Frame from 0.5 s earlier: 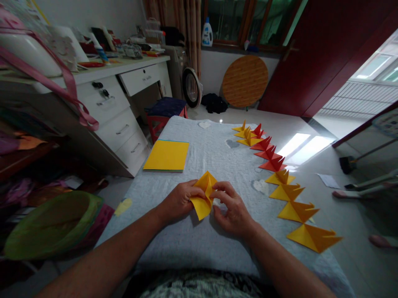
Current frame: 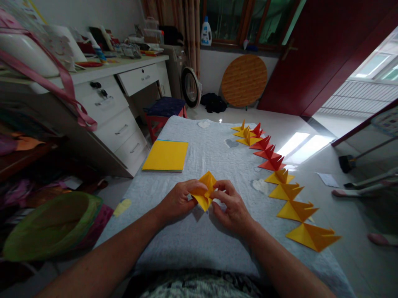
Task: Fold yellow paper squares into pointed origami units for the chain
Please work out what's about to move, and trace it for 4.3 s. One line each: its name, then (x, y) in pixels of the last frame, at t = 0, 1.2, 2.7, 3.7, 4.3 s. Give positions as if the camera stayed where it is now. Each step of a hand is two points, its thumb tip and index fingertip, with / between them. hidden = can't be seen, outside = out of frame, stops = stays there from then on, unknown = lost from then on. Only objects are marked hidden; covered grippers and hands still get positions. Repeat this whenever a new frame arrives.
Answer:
folded yellow origami paper: (205, 191) (206, 187) (213, 198) (207, 186) (203, 195)
left hand: (202, 199)/(208, 195) (209, 198)/(207, 199) (206, 208)/(212, 211) (207, 196)/(208, 194) (206, 188)/(203, 190)
right hand: (215, 204)/(208, 199) (214, 198)/(212, 200) (219, 193)/(221, 196) (216, 194)/(212, 194) (213, 198)/(208, 200)

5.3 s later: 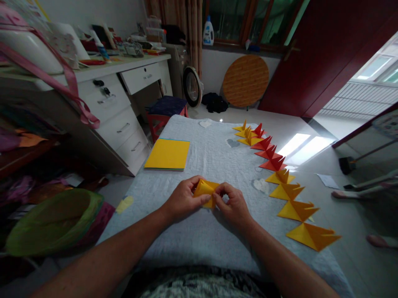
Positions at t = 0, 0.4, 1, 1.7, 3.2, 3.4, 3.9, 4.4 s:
folded yellow origami paper: (206, 192) (207, 194) (205, 201) (203, 195) (207, 186) stops
left hand: (212, 198)/(208, 190) (211, 192)/(206, 192) (206, 186)/(202, 195) (205, 181)/(200, 188) (208, 191)/(208, 191) (208, 190)/(209, 187) stops
right hand: (216, 195)/(217, 198) (214, 197)/(214, 184) (210, 199)/(213, 201) (211, 197)/(215, 203) (217, 196)/(214, 178) (217, 197)/(214, 178) (217, 199)/(215, 179) (218, 201)/(214, 183)

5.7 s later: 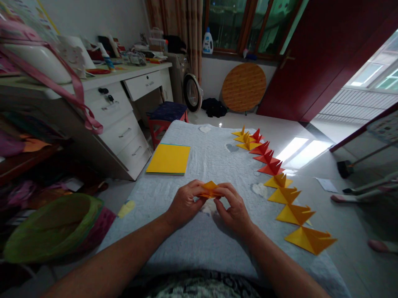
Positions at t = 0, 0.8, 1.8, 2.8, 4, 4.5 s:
left hand: (207, 196)/(213, 195) (207, 194)/(210, 188) (207, 196)/(213, 193) (210, 200)/(211, 197) (208, 199)/(210, 198) (210, 199)/(212, 184)
right hand: (218, 200)/(212, 192) (224, 194)/(219, 188) (225, 197)/(219, 188) (225, 197)/(217, 197) (222, 199)/(215, 195) (220, 201)/(212, 193)

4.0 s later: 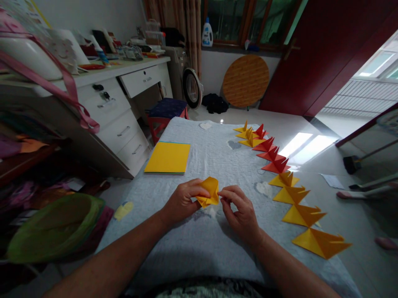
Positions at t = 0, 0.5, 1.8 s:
left hand: (210, 200)/(211, 200) (211, 200)/(213, 184) (212, 200)/(213, 200)

